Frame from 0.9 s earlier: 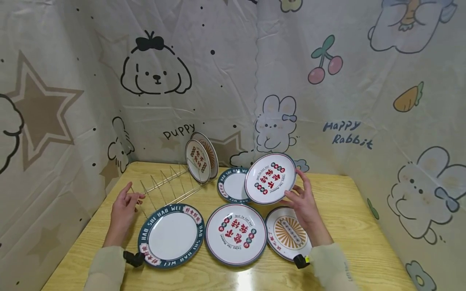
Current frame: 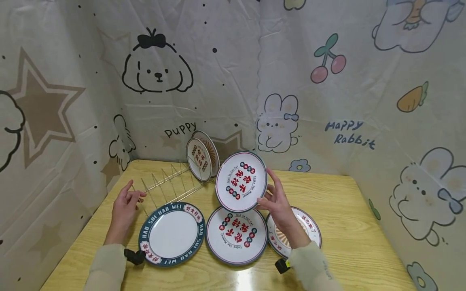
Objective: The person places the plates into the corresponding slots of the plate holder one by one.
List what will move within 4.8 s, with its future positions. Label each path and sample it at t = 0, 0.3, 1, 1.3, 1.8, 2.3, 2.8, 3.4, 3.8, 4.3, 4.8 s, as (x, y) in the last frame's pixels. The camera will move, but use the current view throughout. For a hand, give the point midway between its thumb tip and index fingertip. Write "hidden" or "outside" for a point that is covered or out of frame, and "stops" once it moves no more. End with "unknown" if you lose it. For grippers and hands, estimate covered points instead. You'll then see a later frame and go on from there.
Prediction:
small white plate with red characters: (241, 182) (233, 183) (218, 182) (213, 180) (207, 175) (203, 174) (199, 171) (196, 167) (194, 165) (192, 163) (191, 163)
right hand: (262, 182) (253, 182) (233, 183) (227, 182) (219, 178) (214, 178) (210, 176) (208, 170) (207, 167) (204, 167) (203, 168)

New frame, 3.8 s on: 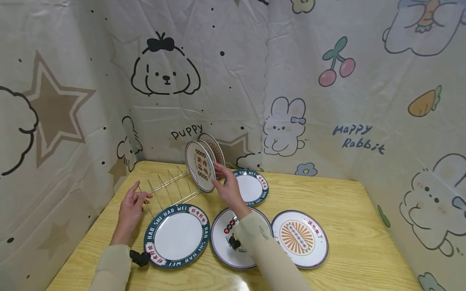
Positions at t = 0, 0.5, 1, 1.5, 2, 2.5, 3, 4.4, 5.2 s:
right hand: (212, 170) (210, 169) (208, 170) (208, 171) (210, 171) (225, 177) (275, 194) (322, 232) (324, 235)

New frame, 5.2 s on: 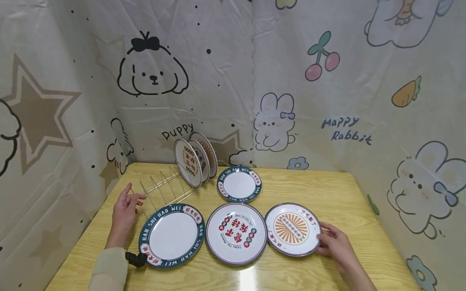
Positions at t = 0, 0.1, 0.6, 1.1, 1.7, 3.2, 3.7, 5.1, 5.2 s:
white plate with orange sunburst: (293, 229) (293, 228) (296, 219) (294, 212) (283, 209) (218, 196) (209, 195) (193, 184) (192, 183)
right hand: (316, 227) (315, 226) (318, 218) (315, 221) (302, 215) (236, 192) (224, 192) (201, 183) (200, 182)

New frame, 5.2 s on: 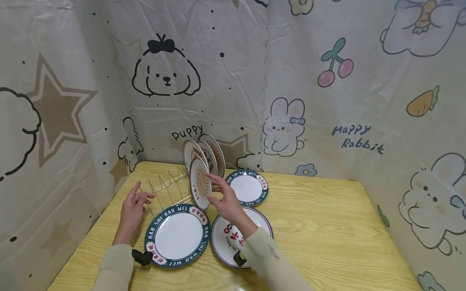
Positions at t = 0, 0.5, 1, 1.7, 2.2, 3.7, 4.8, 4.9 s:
white plate with orange sunburst: (200, 184) (199, 183) (195, 179) (194, 175) (193, 173) (191, 171) stops
right hand: (207, 183) (205, 183) (201, 181) (203, 177) (202, 176) (202, 177) (197, 181) (197, 181)

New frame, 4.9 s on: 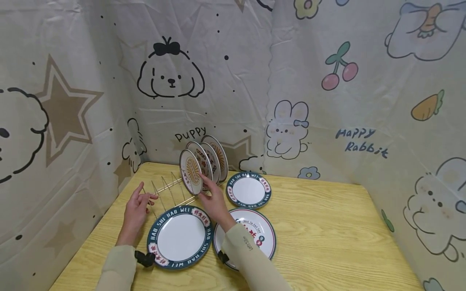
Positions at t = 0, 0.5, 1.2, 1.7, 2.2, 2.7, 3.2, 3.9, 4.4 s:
small teal-rimmed plate: (248, 191) (248, 191) (248, 191) (248, 191) (248, 191) (248, 191) (249, 190) (255, 192) (263, 191)
right hand: (200, 183) (201, 183) (220, 184) (259, 173) (274, 183) (271, 189) (269, 192) (273, 193) (280, 191)

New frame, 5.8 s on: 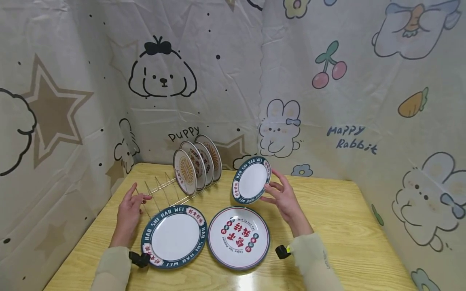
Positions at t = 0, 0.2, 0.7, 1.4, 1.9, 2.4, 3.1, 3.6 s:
small teal-rimmed plate: (251, 180) (247, 180) (234, 179) (217, 183) (209, 189) (200, 196) (190, 189) (187, 184)
right hand: (267, 176) (262, 176) (251, 174) (235, 179) (225, 187) (214, 191) (201, 186) (197, 183)

